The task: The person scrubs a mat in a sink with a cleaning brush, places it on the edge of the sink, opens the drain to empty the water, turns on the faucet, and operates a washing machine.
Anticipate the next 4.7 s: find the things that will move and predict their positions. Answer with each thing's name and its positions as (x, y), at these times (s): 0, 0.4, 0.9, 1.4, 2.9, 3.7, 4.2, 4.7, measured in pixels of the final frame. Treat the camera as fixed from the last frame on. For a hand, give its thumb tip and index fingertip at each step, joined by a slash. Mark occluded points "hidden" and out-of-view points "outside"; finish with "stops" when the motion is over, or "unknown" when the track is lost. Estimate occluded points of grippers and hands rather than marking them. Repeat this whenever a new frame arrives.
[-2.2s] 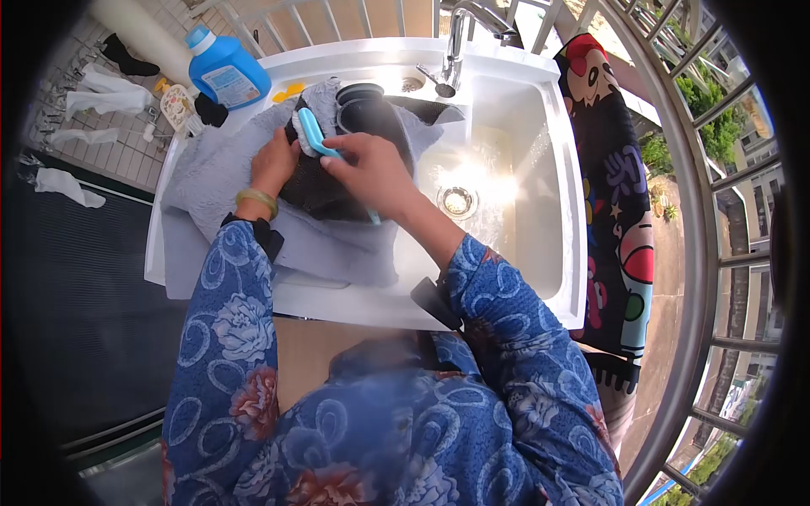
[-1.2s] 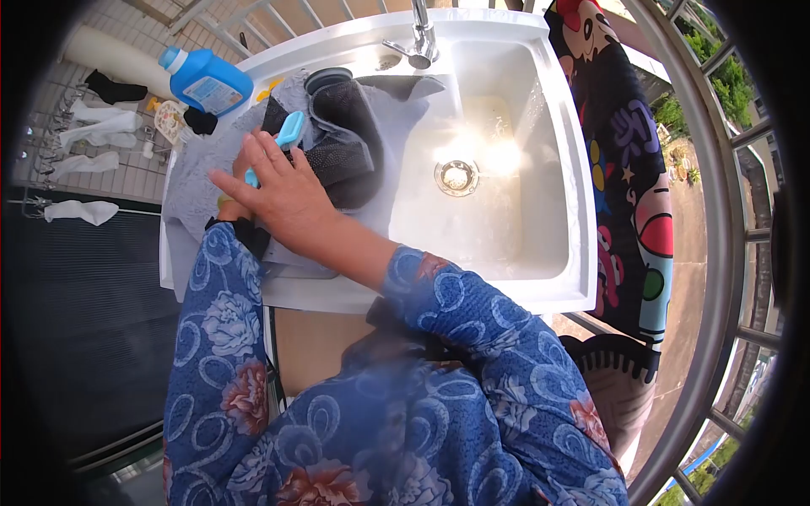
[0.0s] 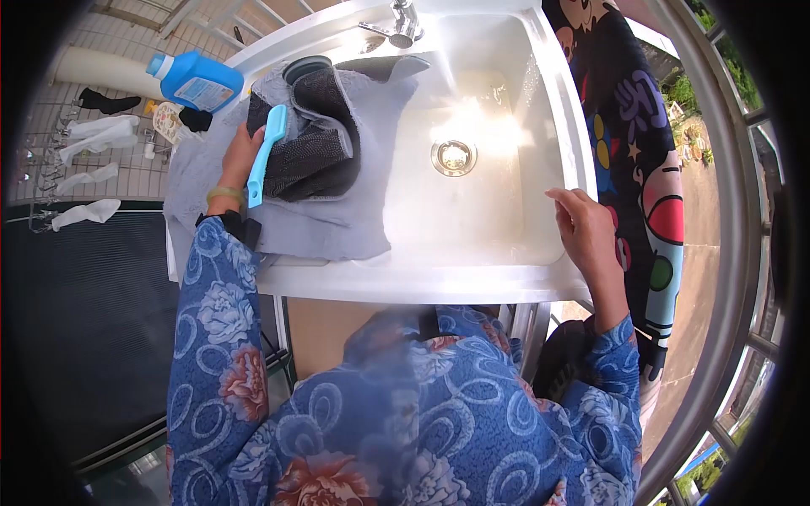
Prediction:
right hand: (563, 210)/(554, 195) (574, 234)/(567, 220) (576, 232)/(568, 219) (577, 230)/(571, 219) (412, 167)/(405, 150) (477, 101)/(478, 82) (480, 78)/(483, 80) (469, 101)/(468, 81)

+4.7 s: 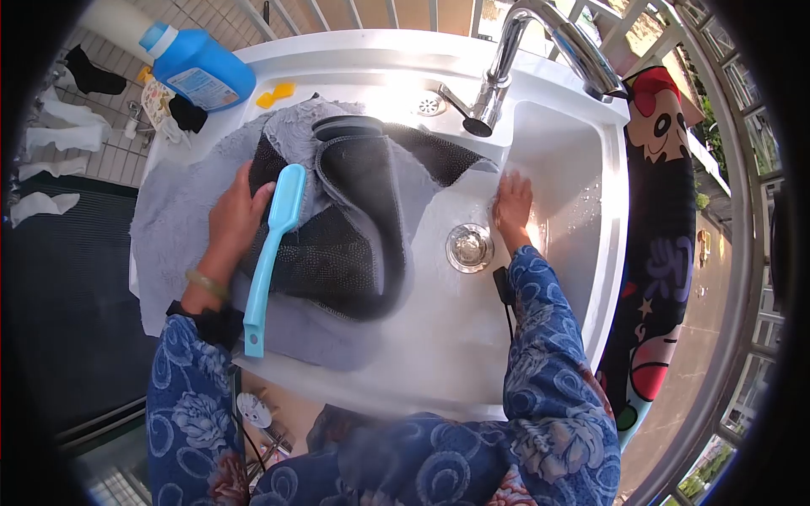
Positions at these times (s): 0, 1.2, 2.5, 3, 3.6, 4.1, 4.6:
right hand: (500, 195)/(507, 174) (487, 217)/(494, 207) (502, 229)/(505, 229) (444, 319)/(450, 327) (453, 220)/(452, 217) (469, 342)/(471, 346) (522, 285)/(524, 281)

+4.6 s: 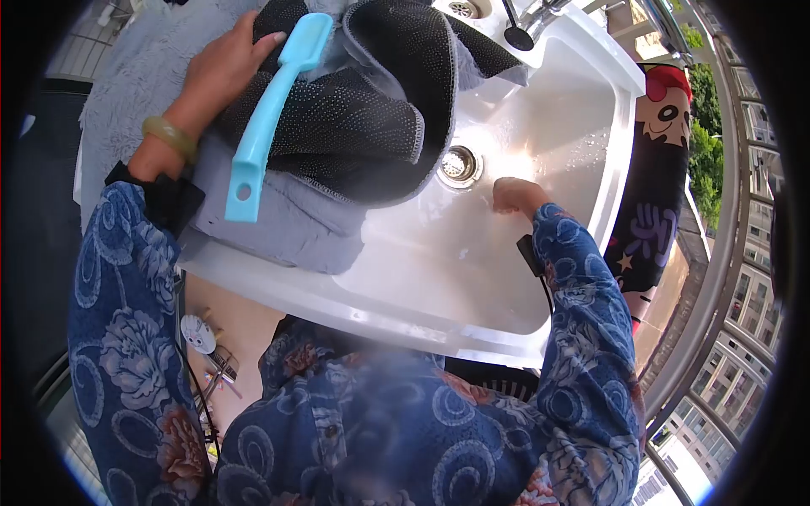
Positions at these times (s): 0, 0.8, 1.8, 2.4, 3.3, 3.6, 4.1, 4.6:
right hand: (506, 209)/(508, 206) (498, 251)/(498, 253) (522, 163)/(525, 141) (502, 122)/(520, 105) (456, 194)/(453, 189) (536, 58)/(531, 54) outside outside

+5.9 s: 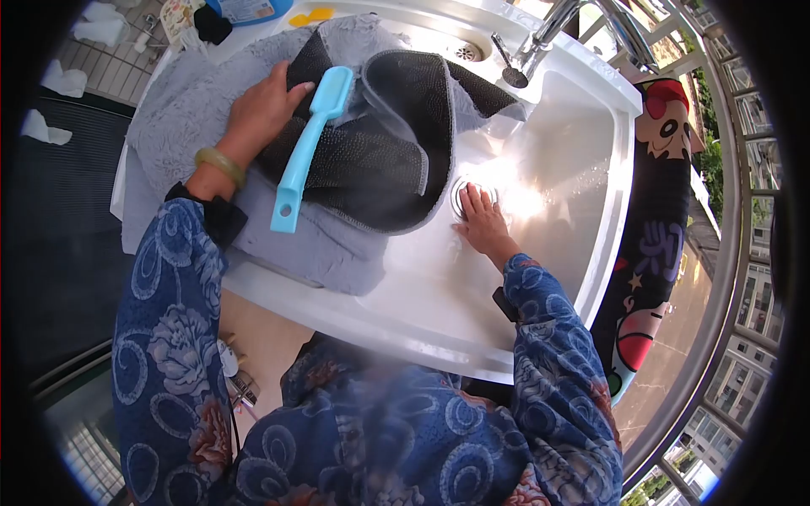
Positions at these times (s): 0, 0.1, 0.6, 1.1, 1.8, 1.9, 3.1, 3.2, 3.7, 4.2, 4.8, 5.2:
right hand: (457, 226)/(464, 192) (452, 226)/(463, 191) (478, 205)/(485, 187) (470, 203)/(475, 196) (474, 203)/(480, 196) (471, 202)/(476, 198) (531, 167)/(529, 169) (530, 148)/(538, 130) (458, 32)/(482, 32) (461, 58)/(481, 48) (549, 320)/(561, 288) (519, 362)/(533, 341)

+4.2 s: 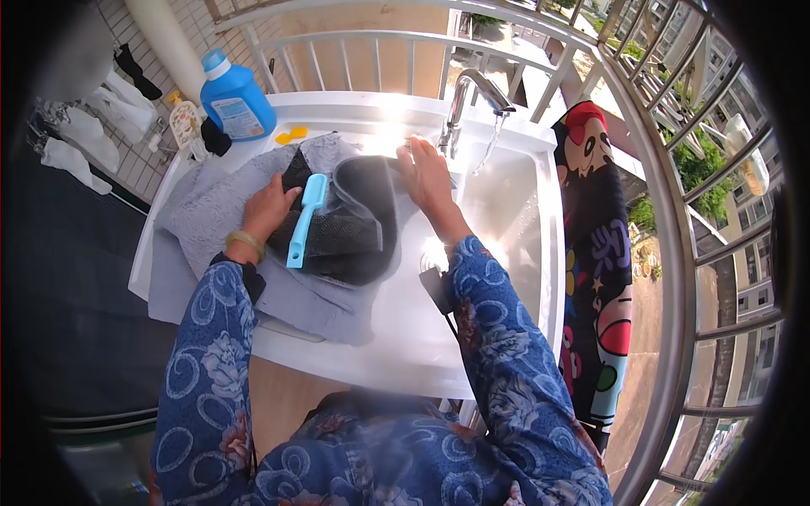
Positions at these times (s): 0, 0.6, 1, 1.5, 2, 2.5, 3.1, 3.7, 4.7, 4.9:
left hand: (296, 189)/(278, 177) (297, 187)/(279, 181) (300, 186)/(281, 174) (254, 194)/(249, 185) (316, 335)/(310, 338) stops
right hand: (398, 154)/(411, 143) (517, 329)/(517, 300) (503, 372)/(511, 352) (508, 372)/(510, 364) stops

